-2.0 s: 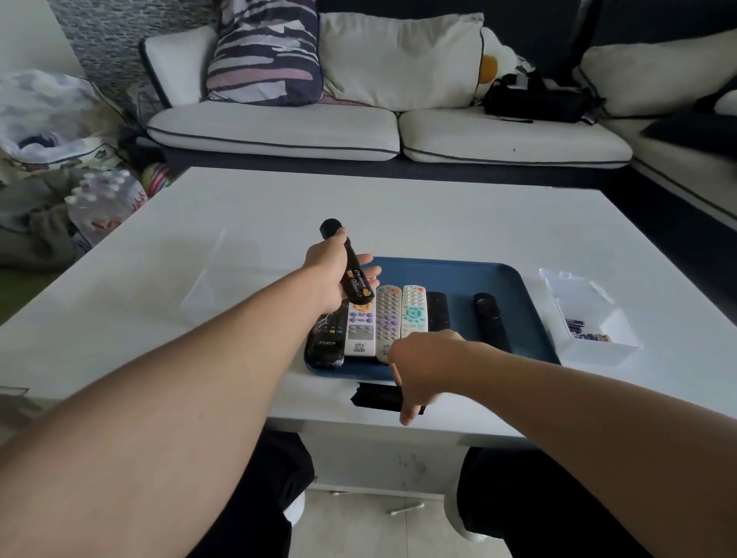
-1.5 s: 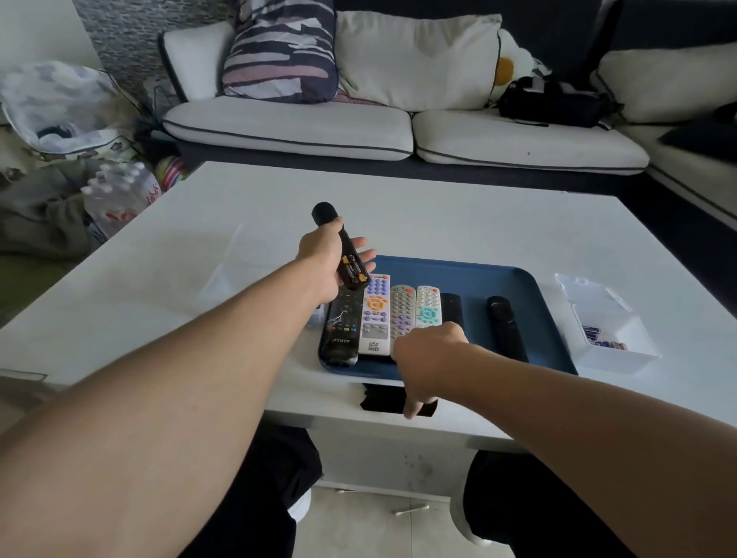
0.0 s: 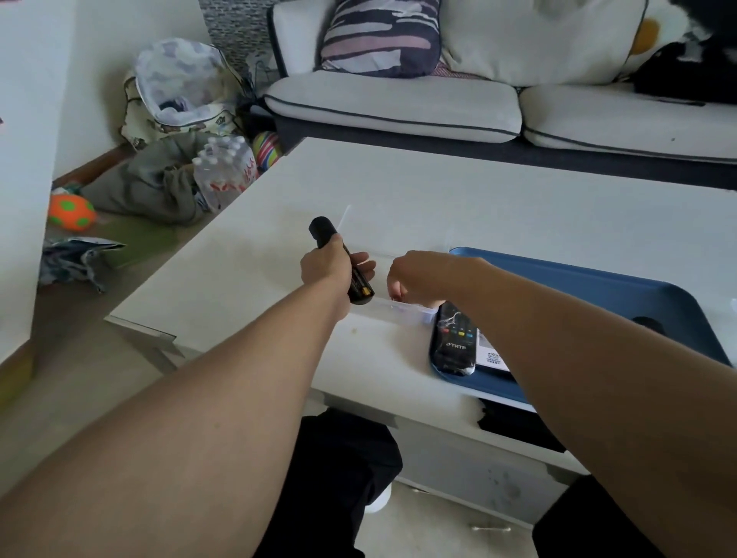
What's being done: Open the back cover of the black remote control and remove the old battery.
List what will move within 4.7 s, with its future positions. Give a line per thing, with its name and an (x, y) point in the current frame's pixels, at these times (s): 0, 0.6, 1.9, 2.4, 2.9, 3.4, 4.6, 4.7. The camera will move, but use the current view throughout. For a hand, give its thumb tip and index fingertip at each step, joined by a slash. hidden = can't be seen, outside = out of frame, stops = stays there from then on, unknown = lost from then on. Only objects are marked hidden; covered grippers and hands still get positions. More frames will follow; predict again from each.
slim black remote control: (343, 260) (408, 226) (358, 244) (399, 217) (471, 213) (476, 231) (486, 192) (490, 193)
black and gold battery: (364, 286) (424, 256) (372, 273) (411, 253) (442, 266) (476, 279) hidden hidden
black and gold battery: (357, 289) (415, 258) (366, 275) (401, 254) (434, 265) (470, 276) hidden hidden
left hand: (340, 239)/(346, 252) (405, 210)/(416, 219) (353, 224)/(365, 234) (394, 197)/(412, 208) (467, 196)/(484, 209) (479, 218)/(492, 227) (492, 178)/(504, 183) (496, 181)/(509, 181)
right hand: (410, 294)/(401, 300) (486, 270)/(473, 265) (410, 290)/(395, 300) (435, 238)/(427, 236) (486, 251)/(474, 234) (482, 263)/(474, 261) (484, 230)/(487, 240) (484, 234)/(484, 245)

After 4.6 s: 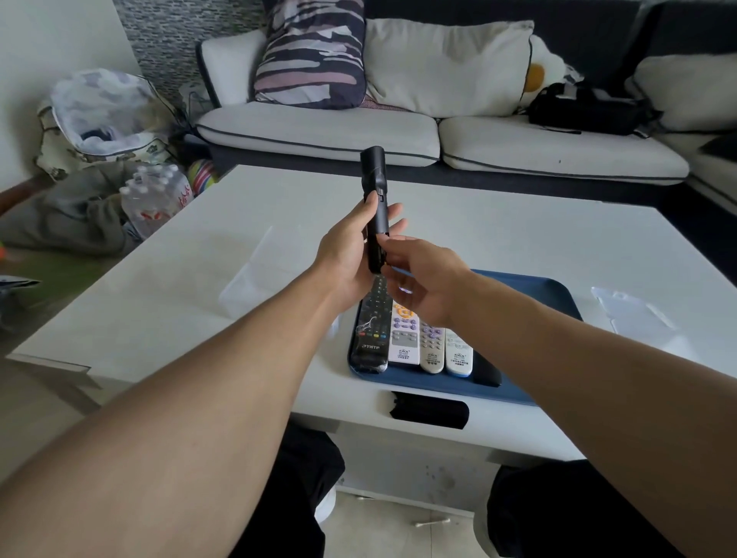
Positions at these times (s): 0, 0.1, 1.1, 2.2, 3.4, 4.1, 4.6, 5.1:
slim black remote control: (377, 209) (379, 210) (372, 210) (391, 219) (403, 225) (398, 222) (398, 216) (402, 223)
black and gold battery: hidden hidden (374, 255) hidden hidden (395, 262) (396, 255) (395, 262)
left hand: (378, 198)/(391, 201) (381, 199)/(393, 199) (381, 204)/(387, 198) (408, 222)/(407, 205) (407, 207)/(425, 227) (397, 201)/(419, 217) (398, 194)/(420, 212) (405, 201)/(424, 221)
right hand: (375, 241)/(380, 249) (375, 245)/(377, 254) (372, 246)/(376, 256) (377, 246)/(380, 256) (404, 270)/(394, 262) (414, 244)/(402, 235) (403, 264)/(397, 254) (397, 271)/(392, 262)

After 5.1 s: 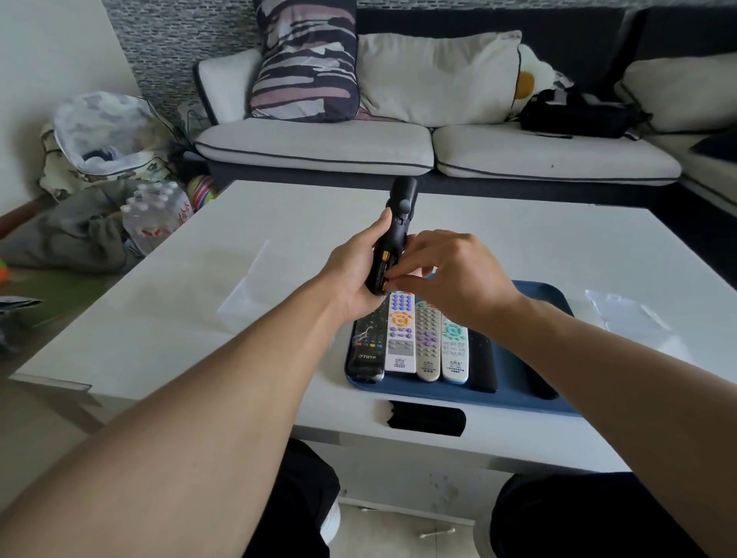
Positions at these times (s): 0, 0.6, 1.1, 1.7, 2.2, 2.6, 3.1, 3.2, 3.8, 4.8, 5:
slim black remote control: (393, 235) (388, 256) (400, 260) (410, 263) (406, 262) (404, 264) (402, 264) (396, 260) (392, 238) (399, 228) (405, 230)
black and gold battery: (387, 273) hidden hidden hidden hidden hidden hidden hidden hidden (430, 297) (432, 296)
black and gold battery: (382, 265) (383, 277) (391, 281) (397, 283) (395, 281) (397, 280) (392, 290) (391, 292) hidden hidden hidden
left hand: (394, 214)/(414, 232) (395, 239)/(406, 257) (404, 241)/(422, 254) (415, 247)/(428, 264) (413, 245)/(423, 262) (409, 246)/(413, 269) (406, 253)/(417, 274) (397, 251)/(414, 264) (375, 203)/(417, 227) (386, 199)/(420, 231) (391, 202)/(421, 234)
right hand: (388, 282)/(384, 274) (398, 293)/(389, 294) (395, 299)/(389, 294) (396, 304)/(393, 297) (406, 302)/(391, 302) (414, 303)/(407, 304) (399, 301)/(393, 294) (404, 273)/(401, 268) (406, 254)/(402, 258) (394, 266)/(391, 259) (398, 263)/(400, 264)

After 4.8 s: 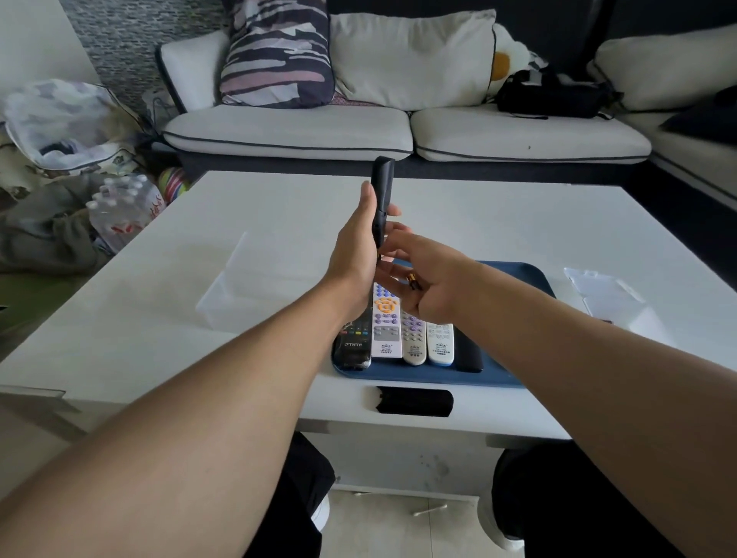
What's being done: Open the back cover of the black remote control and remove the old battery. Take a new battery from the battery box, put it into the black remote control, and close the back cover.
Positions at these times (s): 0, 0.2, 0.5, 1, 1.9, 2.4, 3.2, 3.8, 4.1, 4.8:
slim black remote control: (380, 213) (386, 215) (365, 222) (367, 242) (478, 260) (468, 261) (328, 253) (251, 271) (247, 272) (217, 266)
black and gold battery: (413, 282) (415, 281) (451, 274) (501, 265) hidden hidden hidden hidden hidden hidden
black and silver battery: hidden hidden hidden hidden hidden hidden hidden hidden (298, 313) (278, 275)
left hand: (365, 184)/(401, 216) (370, 187)/(402, 218) (343, 191)/(387, 216) (342, 214)/(390, 230) (464, 228)/(502, 256) (453, 224)/(493, 257) (315, 224)/(352, 243) (230, 243)/(271, 261) (226, 247)/(267, 261) (198, 241)/(237, 251)
right hand: (376, 253)/(373, 245) (380, 249)/(382, 249) (370, 263)/(375, 258) (490, 258)/(476, 252) (626, 325)/(595, 333) (633, 318)/(602, 327) (399, 283)/(379, 289) (307, 313)/(290, 314) (310, 308)/(289, 324) (281, 283)/(284, 282)

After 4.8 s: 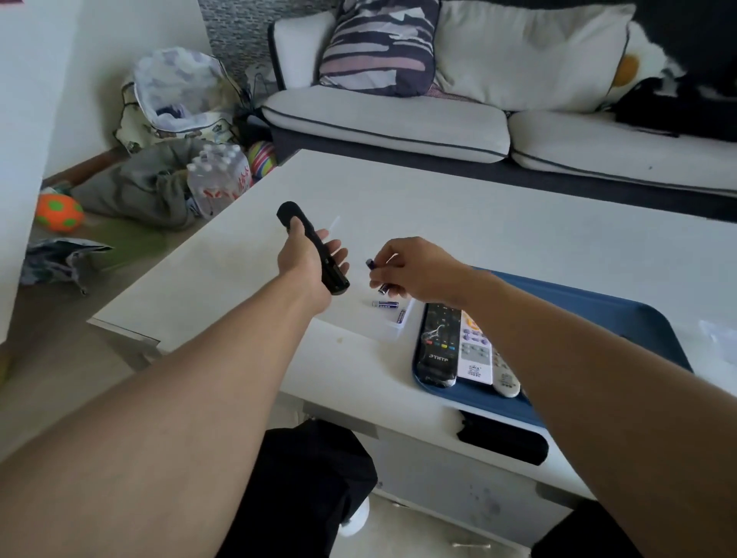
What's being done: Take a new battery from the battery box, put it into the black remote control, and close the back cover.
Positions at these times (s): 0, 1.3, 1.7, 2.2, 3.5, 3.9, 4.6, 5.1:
slim black remote control: (313, 247) (546, 260) (564, 265) (548, 262) (545, 270) (535, 260) (525, 251) (520, 248)
black and silver battery: (373, 267) (566, 289) (569, 303) (550, 298) (548, 304) (545, 294) (550, 288) (543, 285)
dark battery with silver ends: (385, 288) (625, 282) (619, 285) hidden hidden (615, 283) (578, 281) (571, 276)
left hand: (301, 219)/(335, 235) (551, 257)/(563, 276) (583, 269)/(590, 285) (558, 256)/(569, 280) (558, 284)/(561, 291) (551, 272)/(546, 267) (558, 273)/(542, 257) (544, 271)/(532, 250)
right hand: (375, 276)/(377, 276) (575, 283)/(581, 276) (566, 297)/(574, 273) (587, 264)/(577, 281) (595, 283)/(594, 286) (604, 295)/(597, 278) (581, 283)/(566, 265) (581, 273)/(570, 270)

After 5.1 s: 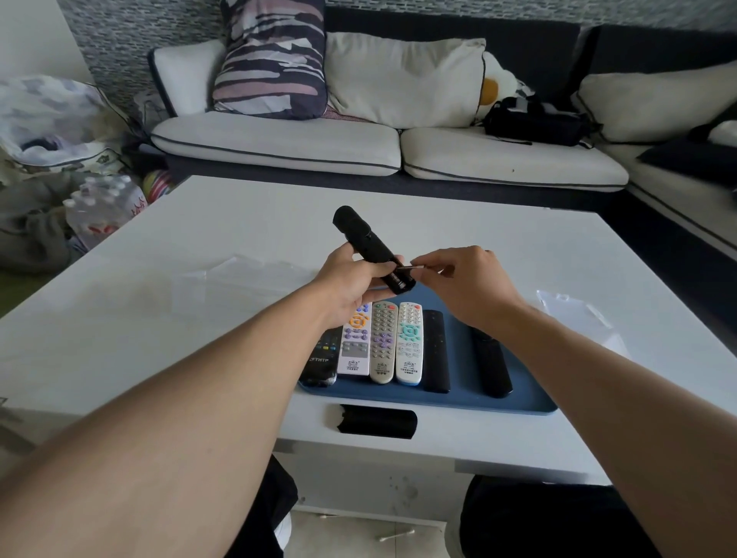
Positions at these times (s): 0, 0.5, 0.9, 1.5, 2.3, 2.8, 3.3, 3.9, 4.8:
slim black remote control: (374, 250) (239, 232) (196, 268) (209, 288) (190, 295) (186, 292) (235, 272) (328, 253) (346, 253)
black and silver battery: (397, 280) (274, 257) (233, 282) (244, 303) (230, 305) (221, 295) (257, 302) (344, 285) (360, 290)
dark battery with silver ends: (412, 268) (348, 280) (286, 285) (268, 314) hidden hidden hidden hidden hidden
purple battery: hidden hidden hidden hidden hidden hidden (285, 287) (359, 278) (369, 287)
left hand: (394, 267)/(386, 250) (267, 244)/(246, 232) (223, 274)/(213, 266) (231, 297)/(228, 292) (213, 302)/(210, 298) (211, 295)/(210, 291) (250, 288)/(249, 271) (333, 267)/(344, 258) (364, 274)/(364, 256)
right hand: (418, 264)/(413, 263) (361, 273)/(353, 274) (293, 280)/(288, 281) (270, 313)/(262, 314) (292, 310)/(286, 322) (292, 315)/(282, 327) (290, 284)/(285, 278) (363, 287)/(364, 278) (368, 302)/(376, 281)

